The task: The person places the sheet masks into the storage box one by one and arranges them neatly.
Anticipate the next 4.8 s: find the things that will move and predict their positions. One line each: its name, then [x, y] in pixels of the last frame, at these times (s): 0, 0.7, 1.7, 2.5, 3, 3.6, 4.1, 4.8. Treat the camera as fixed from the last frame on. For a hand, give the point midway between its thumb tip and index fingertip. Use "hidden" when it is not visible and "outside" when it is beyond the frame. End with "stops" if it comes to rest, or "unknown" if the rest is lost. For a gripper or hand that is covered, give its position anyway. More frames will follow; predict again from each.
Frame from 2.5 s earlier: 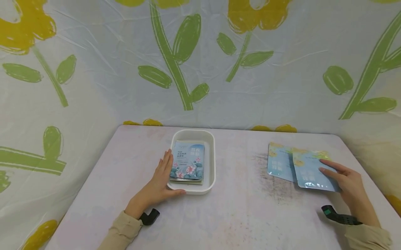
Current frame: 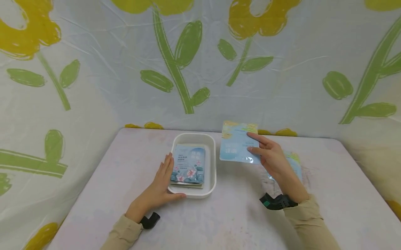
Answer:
light blue sheet mask packet with yellow flowers: [240, 142] [218, 143] [193, 155] [189, 160] stops
right hand: [253, 141] [232, 141] [208, 153] [201, 163] [198, 164] [195, 166] [193, 170] [198, 160]

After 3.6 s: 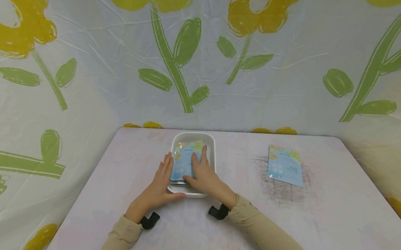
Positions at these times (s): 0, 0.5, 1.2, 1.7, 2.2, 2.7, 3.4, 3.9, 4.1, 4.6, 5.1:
light blue sheet mask packet with yellow flowers: [285, 165] [285, 165] [285, 165] [285, 165] [285, 165] [285, 165] [286, 166] [285, 165] [283, 164] [277, 159] [265, 153]
right hand: [195, 166] [193, 169] [197, 159] [227, 142] [271, 133] [301, 141] [294, 153] [296, 151] [295, 150] [289, 146] [277, 141]

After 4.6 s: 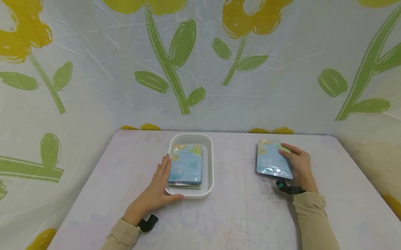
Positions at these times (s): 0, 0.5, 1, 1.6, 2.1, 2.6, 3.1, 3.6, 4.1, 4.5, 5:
light blue sheet mask packet with yellow flowers: [274, 159] [262, 153] [244, 149] [224, 146] [209, 148] [195, 151] [187, 158] [185, 161] stops
right hand: [286, 146] [274, 141] [256, 138] [235, 134] [221, 135] [209, 137] [201, 144] [198, 149] [199, 151] [204, 149] [212, 146]

